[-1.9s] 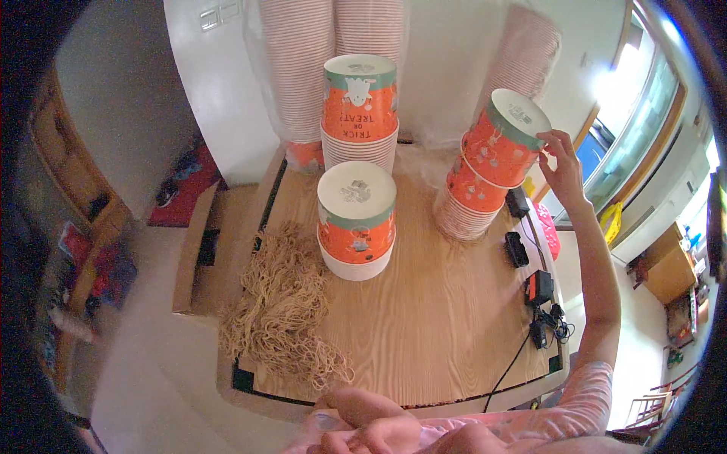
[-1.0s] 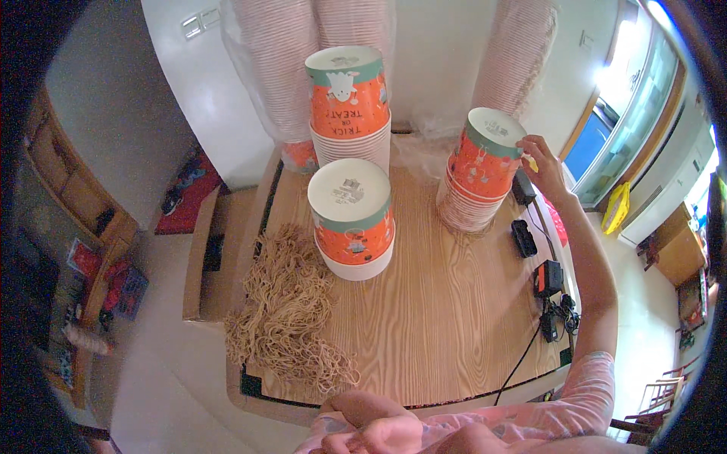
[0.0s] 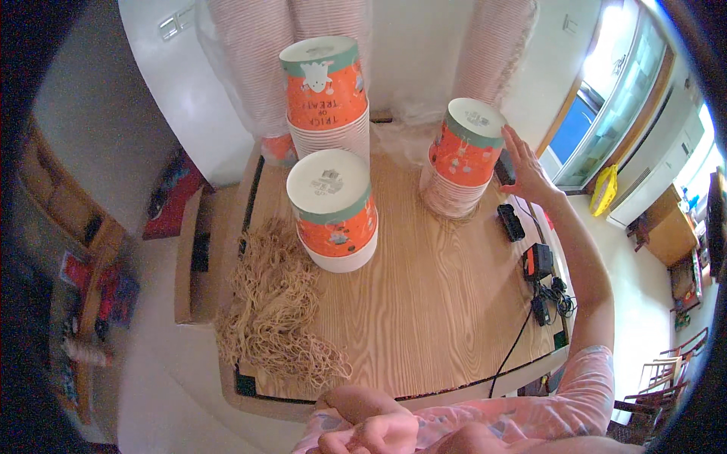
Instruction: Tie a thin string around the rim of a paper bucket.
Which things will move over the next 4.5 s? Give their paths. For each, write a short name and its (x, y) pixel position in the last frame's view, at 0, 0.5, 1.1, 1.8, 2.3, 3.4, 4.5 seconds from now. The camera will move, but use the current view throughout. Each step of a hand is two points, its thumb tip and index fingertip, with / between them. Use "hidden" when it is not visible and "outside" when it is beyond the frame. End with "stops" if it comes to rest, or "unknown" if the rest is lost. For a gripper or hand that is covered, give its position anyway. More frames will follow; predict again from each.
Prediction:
orange Halloween paper bucket: (332, 202) (332, 202) (332, 202) (330, 203) (329, 189) (231, 214) (295, 384)
left hand: (327, 449)/(299, 424) (316, 451)/(286, 427) (289, 239)/(287, 236) (294, 239)/(298, 240) (290, 231)/(292, 233) (211, 280)/(216, 251) (242, 417)/(239, 392)
right hand: (505, 191)/(506, 129) (456, 215)/(458, 192) (382, 218)/(378, 216) (378, 216)/(379, 222) (380, 209)/(379, 214) (374, 298)/(357, 289) (410, 399)/(395, 394)

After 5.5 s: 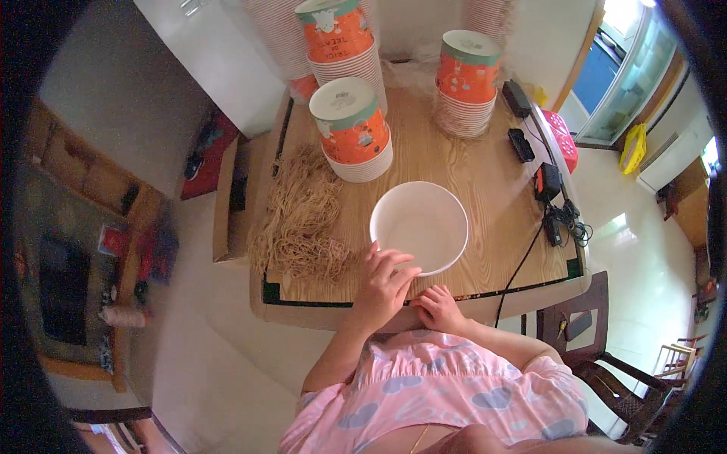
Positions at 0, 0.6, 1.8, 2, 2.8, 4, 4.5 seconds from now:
thin tan string: hidden hidden hidden (331, 210) (392, 305) (365, 246) (364, 244)
left hand: (412, 279)/(418, 267) (334, 270)/(332, 266) (337, 239)/(335, 237) (333, 216)/(331, 215) (380, 302)/(379, 298) (364, 258)/(357, 243) (366, 257)/(360, 245)
right hand: (419, 313)/(415, 303) (417, 314)/(414, 311) (410, 305)/(411, 300) (412, 304)/(413, 299) (427, 322)/(424, 309) (389, 252)/(383, 241) (385, 253)/(380, 245)

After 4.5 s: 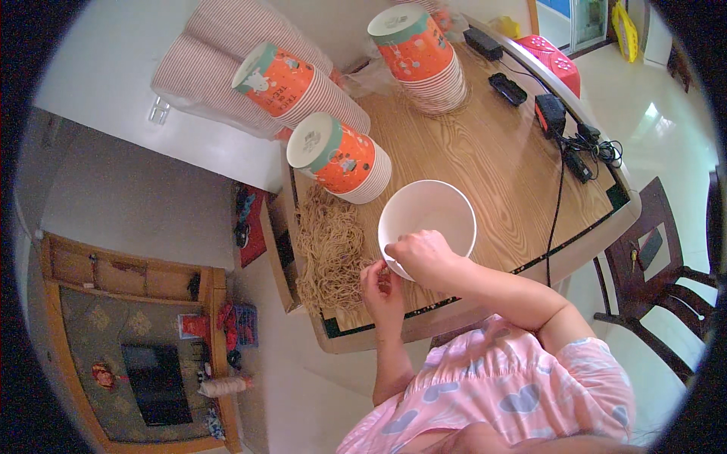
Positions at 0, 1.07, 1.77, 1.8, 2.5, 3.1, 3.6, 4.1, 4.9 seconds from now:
orange Halloween paper bucket: (427, 227) (429, 226) (430, 226) (429, 225) (428, 225) (427, 227) (428, 226) (427, 227) (402, 227)
thin tan string: (386, 261) (388, 263) (387, 267) (386, 268) (390, 269) (390, 263) (389, 261) (389, 262) (402, 282)
right hand: (406, 263)/(400, 257) (402, 263)/(400, 253) (404, 264)/(402, 256) (404, 265)/(401, 257) (398, 273)/(400, 267) (403, 260)/(406, 256) (404, 261)/(405, 256) (405, 261)/(407, 257) (425, 312)/(407, 292)

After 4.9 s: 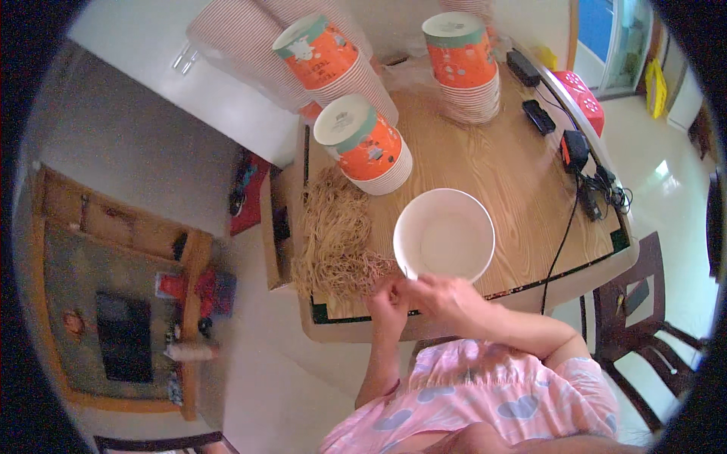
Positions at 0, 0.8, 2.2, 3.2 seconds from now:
thin tan string: (404, 280) (457, 258) stops
left hand: (401, 285)/(398, 282) (457, 288)/(454, 283) (461, 262)/(463, 255) (447, 262)/(448, 259)
right hand: (424, 313)/(411, 291) (465, 257)/(457, 257) (467, 273)/(465, 270) (473, 271)/(472, 271)

